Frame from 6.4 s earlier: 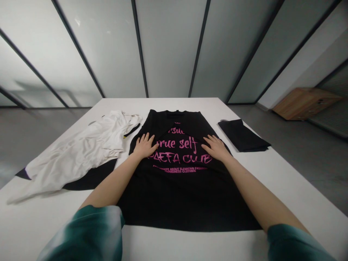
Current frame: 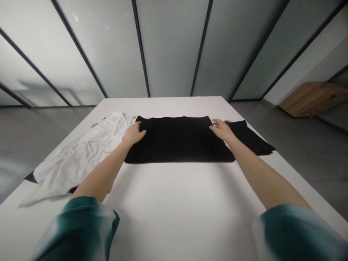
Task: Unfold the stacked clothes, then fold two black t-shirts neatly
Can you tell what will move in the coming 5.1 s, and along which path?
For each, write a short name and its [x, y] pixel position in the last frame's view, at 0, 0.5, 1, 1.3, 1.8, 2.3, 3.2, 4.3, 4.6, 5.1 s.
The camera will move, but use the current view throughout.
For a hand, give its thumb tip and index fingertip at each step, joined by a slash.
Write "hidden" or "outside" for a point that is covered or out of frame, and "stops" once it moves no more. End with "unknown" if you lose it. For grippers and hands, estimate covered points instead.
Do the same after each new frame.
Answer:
black t-shirt with pink lettering: [178, 139] [177, 140] [177, 140] [177, 140] [177, 140] [177, 140] [177, 142] [179, 146] [180, 154] [181, 153]
left hand: [144, 130]/[140, 123] [156, 152]/[151, 143] [157, 153]/[151, 143] [157, 155]/[151, 144] [158, 156]/[157, 144] [155, 152]/[151, 142] [133, 157]/[132, 146] [155, 173]/[156, 169] [182, 191]/[184, 186] [170, 132]/[164, 128]
right hand: [210, 127]/[210, 121] [206, 153]/[208, 146] [206, 153]/[209, 145] [207, 152]/[210, 147] [213, 150]/[217, 144] [216, 149]/[220, 142] [229, 149]/[230, 150] [208, 151]/[204, 149] [212, 146]/[210, 140] [204, 152]/[207, 149]

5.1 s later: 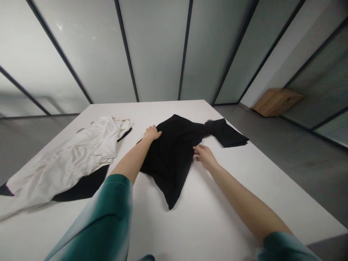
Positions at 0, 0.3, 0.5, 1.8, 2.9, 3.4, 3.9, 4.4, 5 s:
black t-shirt with pink lettering: [172, 151] [171, 152] [169, 152] [167, 140] stops
left hand: [160, 132]/[155, 129] [162, 132]/[159, 131] [154, 128]/[154, 129] [142, 144]/[136, 141] [143, 128]/[142, 128] [154, 137]/[150, 129] [155, 148]/[150, 140] [154, 148]/[150, 140] [156, 151]/[150, 140]
right hand: [192, 147]/[195, 145] [188, 147]/[195, 149] [197, 139]/[197, 142] [193, 142]/[195, 138] [187, 122]/[186, 126] [176, 133]/[179, 125] [182, 143]/[183, 135] [182, 143]/[183, 135] [185, 140]/[188, 133]

